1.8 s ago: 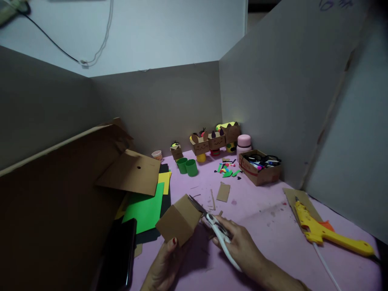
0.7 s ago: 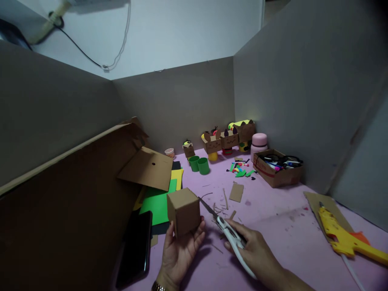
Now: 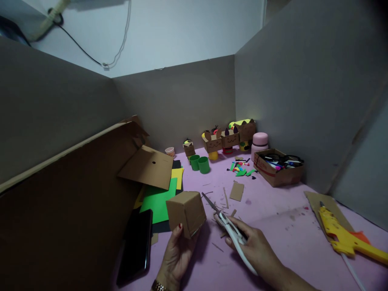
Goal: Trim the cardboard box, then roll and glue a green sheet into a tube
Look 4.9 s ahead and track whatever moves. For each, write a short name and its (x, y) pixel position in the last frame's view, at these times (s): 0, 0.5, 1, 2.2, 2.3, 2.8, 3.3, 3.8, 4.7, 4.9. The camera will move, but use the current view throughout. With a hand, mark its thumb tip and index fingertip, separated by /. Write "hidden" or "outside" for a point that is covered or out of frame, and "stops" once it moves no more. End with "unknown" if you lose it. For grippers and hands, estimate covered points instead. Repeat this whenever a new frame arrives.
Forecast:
small cardboard cube box: (186, 213) (180, 211) (180, 209) (190, 211) (193, 212) (192, 212) (193, 212) (194, 213) (184, 212) (184, 211)
white-handled scissors: (226, 222) (223, 229) (219, 234) (223, 229) (222, 229) (222, 228) (222, 229) (222, 228) (225, 222) (226, 223)
left hand: (184, 225)/(180, 206) (169, 219)/(182, 207) (182, 222)/(176, 205) (196, 223)/(193, 209) (199, 225)/(195, 209) (198, 224)/(197, 210) (197, 225)/(197, 211) (200, 227)/(200, 211) (191, 222)/(186, 214) (191, 223)/(186, 214)
right hand: (229, 240)/(222, 218) (227, 245)/(220, 220) (227, 255)/(217, 225) (233, 245)/(220, 218) (231, 245)/(220, 218) (239, 249)/(220, 219) (240, 249)/(221, 221) (239, 247)/(221, 221) (233, 240)/(224, 217) (233, 240)/(223, 217)

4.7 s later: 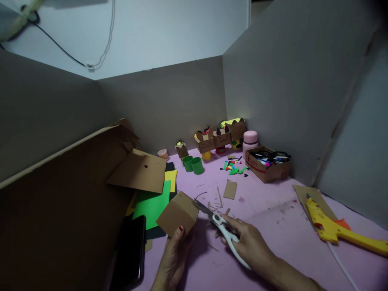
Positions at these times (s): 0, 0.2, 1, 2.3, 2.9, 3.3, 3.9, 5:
small cardboard cube box: (178, 216) (178, 216) (197, 226) (204, 221) (210, 243) (193, 224) (197, 218) (208, 223)
white-handled scissors: (220, 223) (221, 223) (229, 208) (231, 210) (232, 220) (223, 223) (238, 211) (273, 198)
left hand: (185, 226)/(180, 218) (185, 227)/(181, 218) (193, 240)/(194, 216) (206, 238)/(187, 213) (203, 257)/(197, 213) (192, 235)/(178, 207) (205, 239)/(216, 228) (215, 243)/(230, 238)
right hand: (228, 240)/(218, 218) (228, 240)/(218, 218) (227, 226)/(223, 203) (226, 219)/(221, 208) (225, 240)/(222, 213) (225, 240)/(219, 212) (231, 226)/(233, 205) (265, 212)/(266, 192)

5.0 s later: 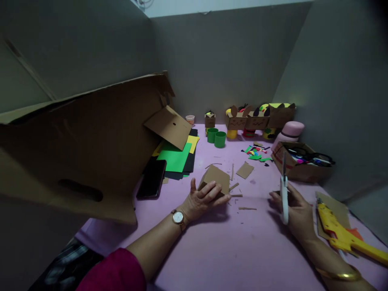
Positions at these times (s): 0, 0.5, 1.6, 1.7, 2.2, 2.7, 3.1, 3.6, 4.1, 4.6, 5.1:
small cardboard cube box: (215, 181) (211, 176) (212, 179) (216, 181) (212, 179) (207, 178) stops
white-handled scissors: (285, 188) (255, 182) (251, 179) (251, 181) (242, 193) (238, 196) stops
left hand: (216, 197)/(230, 198) (208, 188)/(222, 187) (213, 185)/(198, 160) (216, 189)/(201, 162) (208, 189)/(204, 168) (208, 189)/(200, 160) (203, 189)/(202, 162) (208, 188)/(204, 162) stops
right hand: (271, 195)/(279, 181) (247, 189)/(251, 175) (240, 184)/(246, 171) (242, 187)/(246, 171) (250, 203)/(242, 182) (255, 210)/(238, 185) (246, 210)/(232, 189) (247, 211)/(233, 190) (249, 212)/(234, 191) (256, 212)/(236, 191) (252, 210)/(235, 191)

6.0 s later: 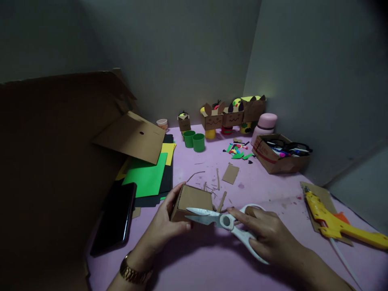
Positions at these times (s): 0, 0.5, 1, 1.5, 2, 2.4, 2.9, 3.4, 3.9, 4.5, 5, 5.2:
small cardboard cube box: (192, 205) (195, 206) (195, 207) (195, 208) (194, 207) (194, 209) (182, 197) (182, 193) (186, 194) stops
white-handled scissors: (227, 221) (227, 221) (228, 226) (227, 223) (227, 220) (227, 224) (246, 184) (253, 179) (255, 170) (262, 177) stops
black-handled scissors: (293, 148) (293, 148) (293, 148) (293, 148) (293, 148) (293, 148) (293, 148) (293, 148) (293, 148) (286, 141) (300, 134) (295, 132)
left hand: (193, 226)/(186, 184) (196, 229)/(188, 185) (194, 231)/(189, 186) (200, 229)/(190, 185) (203, 228)/(189, 184) (199, 230)/(190, 186) (183, 198)/(166, 175) (184, 195)/(168, 173) (186, 197)/(171, 174) stops
right hand: (254, 233)/(227, 211) (252, 234)/(226, 211) (254, 238)/(227, 213) (252, 236)/(225, 211) (252, 233)/(225, 209) (248, 233)/(226, 212) (243, 199)/(244, 177) (256, 188)/(251, 177) (252, 176)/(254, 170) (286, 142)/(291, 138) (308, 129)/(311, 126) (311, 139)/(315, 126)

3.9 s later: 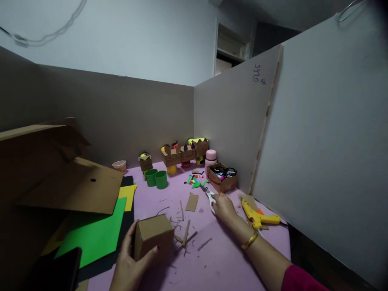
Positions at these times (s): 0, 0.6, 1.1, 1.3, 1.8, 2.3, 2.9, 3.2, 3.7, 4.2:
small cardboard cube box: (154, 238) (157, 239) (156, 238) (156, 238) (151, 238) (152, 238) (161, 240) (161, 242) (163, 246) (167, 249)
black-handled scissors: (228, 171) (225, 170) (229, 165) (224, 165) (197, 229) (205, 212) (201, 229) (195, 243) (195, 248) (193, 252)
left hand: (155, 238)/(137, 221) (159, 239)/(141, 222) (156, 240)/(139, 222) (156, 239)/(139, 221) (152, 237)/(133, 222) (154, 239)/(136, 222) (165, 253)/(145, 225) (165, 256)/(146, 225) (166, 264)/(151, 226) (171, 265)/(157, 227)
right hand: (211, 202)/(212, 197) (225, 171)/(228, 168) (232, 161)/(233, 159) (232, 168)/(232, 160) (208, 231)/(201, 230) (201, 218)/(199, 209) (197, 246)/(193, 232) (204, 256)/(188, 242) (205, 260)/(188, 244) (203, 260)/(186, 247)

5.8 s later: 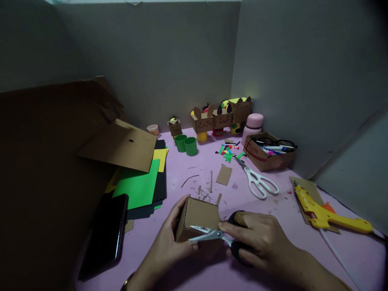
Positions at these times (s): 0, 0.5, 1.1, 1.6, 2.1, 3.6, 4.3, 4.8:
small cardboard cube box: (198, 223) (199, 224) (199, 226) (200, 226) (201, 228) stops
black-handled scissors: (221, 234) (220, 236) (221, 235) (220, 236) (219, 239) (215, 242) stops
left hand: (201, 245)/(189, 198) (205, 246)/(191, 199) (202, 246)/(190, 198) (204, 248)/(191, 200) (206, 251)/(193, 200) (209, 260)/(196, 204) (212, 262)/(198, 203) (196, 248)/(195, 204)
right hand: (235, 240)/(217, 229) (237, 244)/(216, 229) (233, 240)/(215, 227) (231, 242)/(216, 229) (228, 250)/(213, 229) (229, 257)/(207, 233) (229, 256)/(208, 234) (221, 262)/(206, 232)

